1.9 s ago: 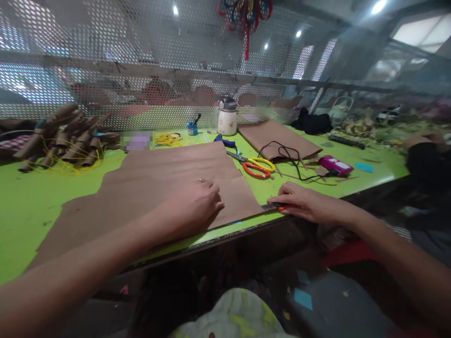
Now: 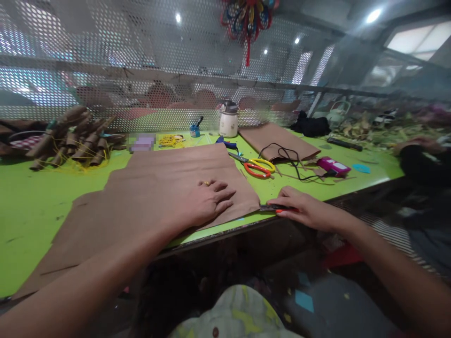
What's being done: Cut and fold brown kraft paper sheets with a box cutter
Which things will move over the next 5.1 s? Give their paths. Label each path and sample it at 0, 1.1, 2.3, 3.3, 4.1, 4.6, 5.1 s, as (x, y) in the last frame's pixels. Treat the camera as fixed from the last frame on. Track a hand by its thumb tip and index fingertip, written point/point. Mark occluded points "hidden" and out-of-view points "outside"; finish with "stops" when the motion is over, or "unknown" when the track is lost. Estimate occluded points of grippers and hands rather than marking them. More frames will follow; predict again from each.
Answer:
orange and black box cutter: (275, 209) (269, 215) (258, 218) (238, 228) (216, 236) (208, 240) (209, 240)
brown kraft paper sheet: (166, 194) (165, 195) (165, 198) (169, 202) (173, 203) stops
right hand: (279, 214)/(267, 205) (269, 218)/(261, 213) (259, 222)/(260, 223) (241, 230)/(242, 231) (219, 239)/(218, 239) (211, 240)/(212, 242) (211, 242)/(212, 243)

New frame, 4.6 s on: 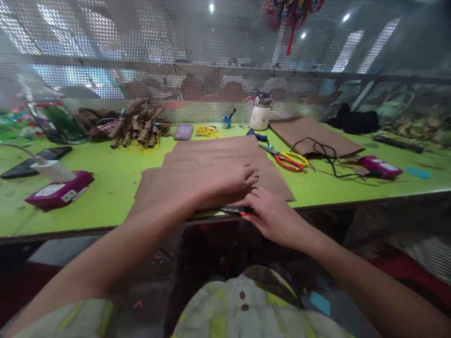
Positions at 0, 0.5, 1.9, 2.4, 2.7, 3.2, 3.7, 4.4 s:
orange and black box cutter: (245, 211) (245, 212) (241, 211) (240, 210) (225, 213) (203, 216) (182, 223) (175, 241)
right hand: (247, 212)/(248, 213) (246, 214)/(248, 215) (241, 212)/(245, 214) (239, 212)/(242, 213) (225, 213)/(225, 214) (208, 218)/(207, 219) (186, 224)/(184, 221) (185, 243)/(186, 243)

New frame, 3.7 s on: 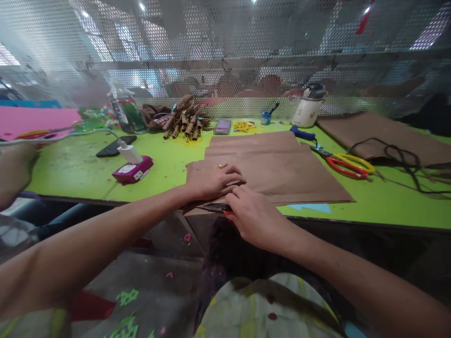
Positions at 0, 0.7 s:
orange and black box cutter: (227, 210) (222, 225)
right hand: (231, 212)/(229, 209) (232, 229)/(232, 230)

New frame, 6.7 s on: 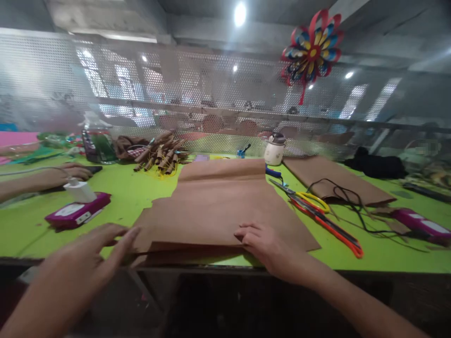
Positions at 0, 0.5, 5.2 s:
brown kraft paper sheet: (222, 214) (225, 227) (222, 215)
left hand: (133, 231)/(134, 229) (156, 259)/(176, 235) (164, 214)/(157, 219)
right hand: (248, 246)/(240, 251) (257, 261)/(244, 262) (282, 212)/(290, 221)

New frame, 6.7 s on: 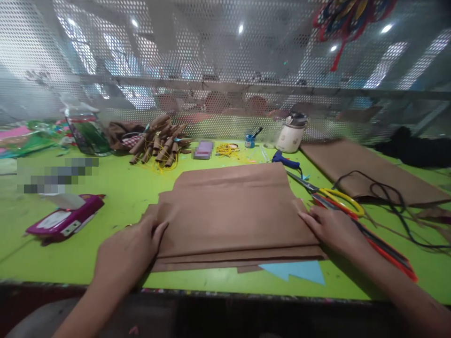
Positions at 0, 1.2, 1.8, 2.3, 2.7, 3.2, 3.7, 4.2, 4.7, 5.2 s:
left hand: (162, 223)/(154, 226) (202, 232)/(203, 220) (240, 240)/(236, 226) (237, 236)/(235, 230) (237, 237)/(236, 228) (231, 236)/(234, 224) (228, 238)/(233, 225) (228, 238)/(237, 225) (230, 237)/(236, 223) (235, 243)/(239, 226)
right hand: (301, 214)/(313, 226) (302, 212)/(310, 220) (303, 213)/(311, 221) (302, 215)/(312, 225) (287, 238)/(276, 227) (256, 294)/(239, 244) (263, 288)/(245, 245) (274, 245)/(261, 225) (274, 243)/(261, 224) (270, 256)/(247, 244)

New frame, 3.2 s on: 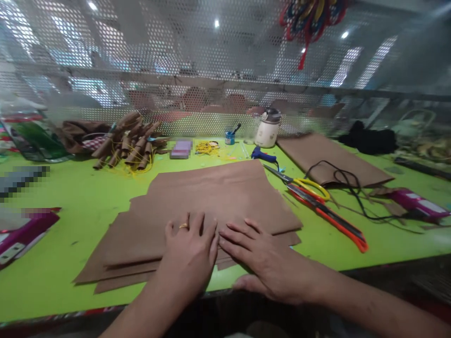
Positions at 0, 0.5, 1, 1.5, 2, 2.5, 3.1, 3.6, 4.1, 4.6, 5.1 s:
brown kraft paper sheet: (208, 221) (206, 219) (208, 220) (205, 219) (209, 221) (207, 220) (209, 230) (214, 228) (210, 211) stops
left hand: (211, 236)/(215, 224) (209, 239)/(215, 225) (209, 238)/(218, 224) (211, 238)/(217, 223) (216, 243)/(220, 225) (226, 258)/(229, 246) (182, 310)/(180, 263) (143, 320)/(141, 270) (210, 227)/(196, 234) (238, 209)/(240, 199) (238, 209)/(239, 197)
right hand: (235, 290)/(219, 243) (242, 283)/(225, 244) (254, 239)/(242, 221) (253, 237)/(241, 220) (250, 250)/(227, 242) (242, 288)/(223, 248) (284, 268)/(266, 237) (303, 254)/(292, 234) (301, 241)/(291, 226) (314, 236)/(302, 216) (306, 237)/(298, 222)

